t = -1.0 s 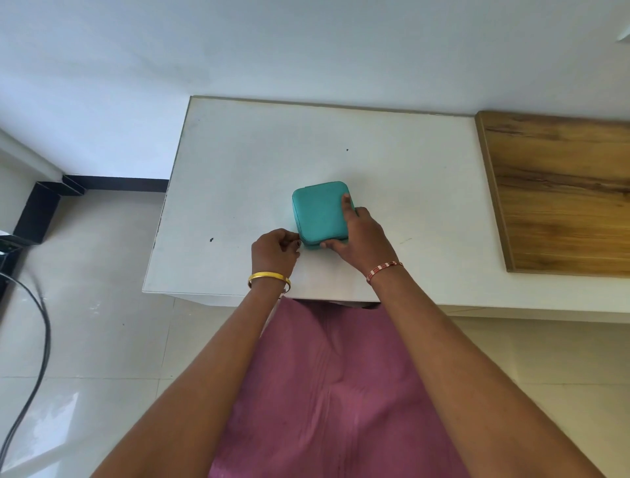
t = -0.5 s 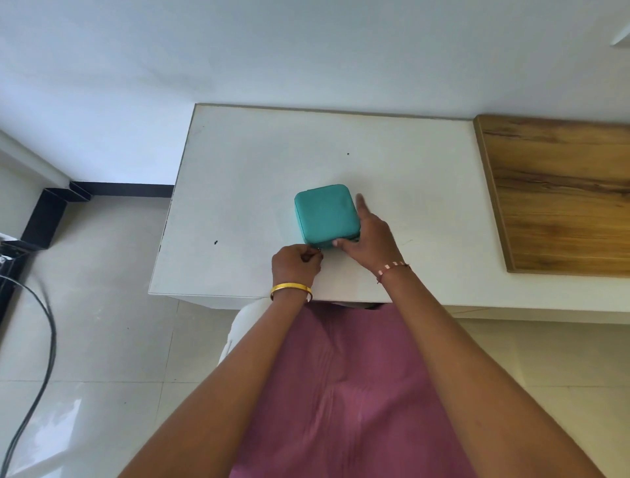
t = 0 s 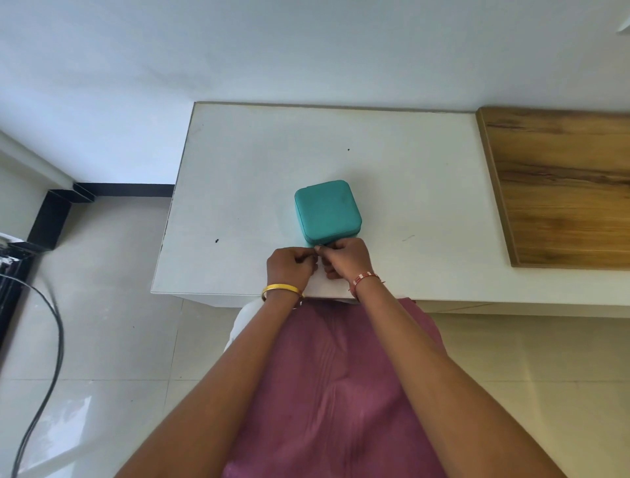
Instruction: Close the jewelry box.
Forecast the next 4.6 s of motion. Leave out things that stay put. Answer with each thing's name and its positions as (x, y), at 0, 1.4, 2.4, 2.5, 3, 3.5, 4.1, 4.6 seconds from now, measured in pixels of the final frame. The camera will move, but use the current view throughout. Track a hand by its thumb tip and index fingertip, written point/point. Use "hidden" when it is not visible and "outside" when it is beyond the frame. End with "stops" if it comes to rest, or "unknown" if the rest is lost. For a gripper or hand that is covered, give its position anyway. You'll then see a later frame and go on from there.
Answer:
teal square jewelry box: (328, 212) (324, 208) (328, 219) (328, 219) (324, 230) (322, 228) (292, 164) (244, 134)
left hand: (311, 258)/(316, 253) (331, 215)/(298, 199) (329, 253)/(303, 198) (332, 254)/(303, 198) (312, 253)/(294, 215) (306, 248)/(292, 219) (282, 186)/(265, 164) (234, 154)/(218, 134)
right hand: (315, 249)/(321, 259) (340, 236)/(338, 246) (360, 210)/(360, 212) (360, 213)/(361, 215) (338, 242)/(349, 228) (331, 244)/(343, 227) (305, 177)/(310, 170) (256, 145)/(264, 145)

